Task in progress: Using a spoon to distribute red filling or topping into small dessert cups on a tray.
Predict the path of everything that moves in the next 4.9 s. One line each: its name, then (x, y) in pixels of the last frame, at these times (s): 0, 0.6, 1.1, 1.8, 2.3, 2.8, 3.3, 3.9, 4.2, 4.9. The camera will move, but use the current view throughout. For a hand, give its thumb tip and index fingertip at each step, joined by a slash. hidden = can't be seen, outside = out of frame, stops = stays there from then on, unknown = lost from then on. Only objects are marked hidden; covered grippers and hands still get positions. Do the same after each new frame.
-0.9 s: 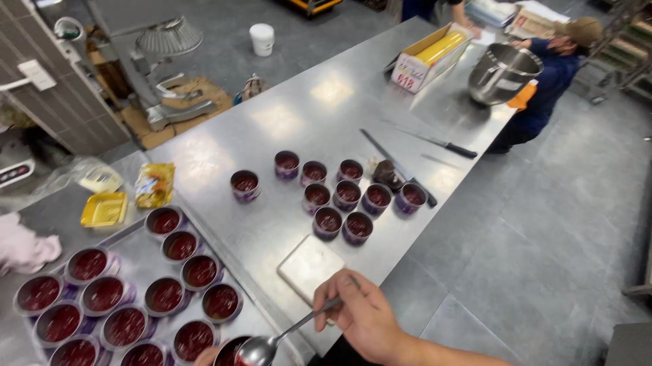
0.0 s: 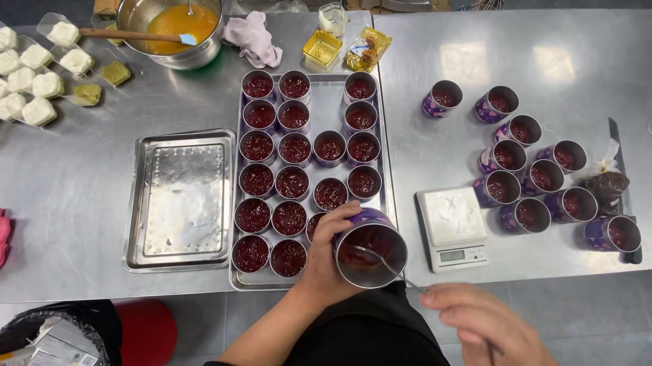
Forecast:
purple patterned dessert cup with red filling: (370, 251) (374, 251) (362, 270) (366, 256) (366, 256) (379, 272) (377, 266) (385, 261) (384, 258) (378, 253)
metal spoon: (405, 280) (419, 279) (433, 279) (393, 275) (411, 283) (425, 282) (431, 288) (419, 292) stops
left hand: (389, 273)/(351, 224) (391, 278)/(349, 222) (361, 316)/(354, 224) (320, 221)/(364, 202) (322, 219)/(371, 211) (340, 223)/(392, 232) (337, 223)/(391, 229) (343, 226)/(392, 224) (341, 229)/(383, 221) (334, 233)/(370, 217)
right hand: (470, 318)/(452, 303) (496, 308)/(477, 300) (527, 297)/(498, 287) (450, 324)/(446, 313) (465, 336)/(457, 325) (478, 313)/(463, 308) (464, 312)/(467, 307) (423, 334)/(438, 319) (420, 333)/(431, 320) (438, 326)/(436, 312)

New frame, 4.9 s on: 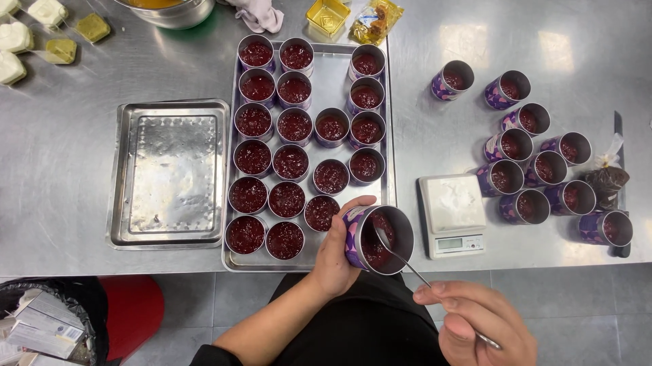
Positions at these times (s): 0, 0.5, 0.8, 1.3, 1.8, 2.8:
purple patterned dessert cup with red filling: (379, 239) (380, 241) (376, 242) (379, 248) (378, 249) (361, 255)
metal spoon: (424, 281) (418, 278) (412, 281) (413, 291) (418, 289) (425, 266)
left hand: (335, 217)/(373, 200) (330, 213)/(377, 204) (326, 208)/(382, 206) (331, 206)/(388, 210) (331, 212)/(381, 204) (341, 204)/(384, 211)
right hand: (444, 319)/(440, 302) (428, 316)/(433, 302) (440, 330)/(439, 313) (414, 336)/(430, 324) (416, 332)/(425, 315) (475, 273)/(456, 267)

